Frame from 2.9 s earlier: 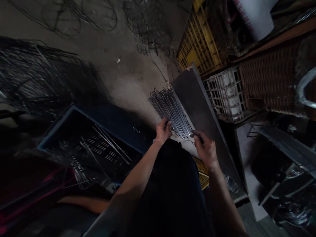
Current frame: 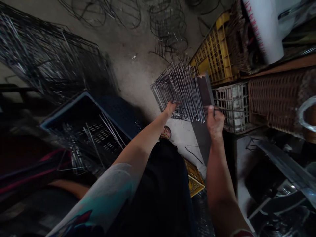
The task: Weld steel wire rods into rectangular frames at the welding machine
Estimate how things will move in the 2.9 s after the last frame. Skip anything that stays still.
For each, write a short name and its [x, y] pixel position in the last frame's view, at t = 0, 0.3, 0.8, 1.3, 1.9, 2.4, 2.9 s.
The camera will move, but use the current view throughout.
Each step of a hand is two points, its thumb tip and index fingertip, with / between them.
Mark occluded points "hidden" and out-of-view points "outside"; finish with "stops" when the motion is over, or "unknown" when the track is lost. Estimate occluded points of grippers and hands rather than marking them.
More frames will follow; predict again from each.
blue plastic crate: [91, 134] [91, 134] [91, 134] [91, 134] [79, 147] [81, 152] [91, 148]
left hand: [179, 105]/[179, 104] [185, 113]/[183, 108] [160, 106]/[160, 108] [169, 142]/[169, 142] [124, 170]/[127, 166] [68, 193]/[76, 189] unknown
right hand: [212, 107]/[205, 109] [204, 111]/[202, 111] [204, 132]/[206, 124] [184, 146]/[185, 141] [159, 154]/[162, 149] [128, 159]/[132, 149] [128, 154]/[130, 151]

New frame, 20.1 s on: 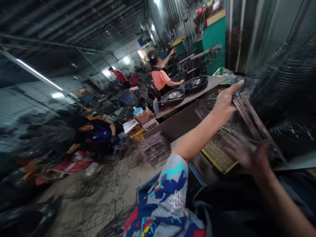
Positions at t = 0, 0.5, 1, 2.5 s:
small bundle of bent wire rods: [249, 122] [289, 174] [283, 200] [274, 187]
left hand: [224, 95]/[240, 100] [246, 141]/[246, 147] [258, 180]/[263, 181] [246, 171]/[245, 173]
right hand: [261, 141]/[231, 132] outside/[313, 165] outside/[304, 204] [300, 212]/[299, 210]

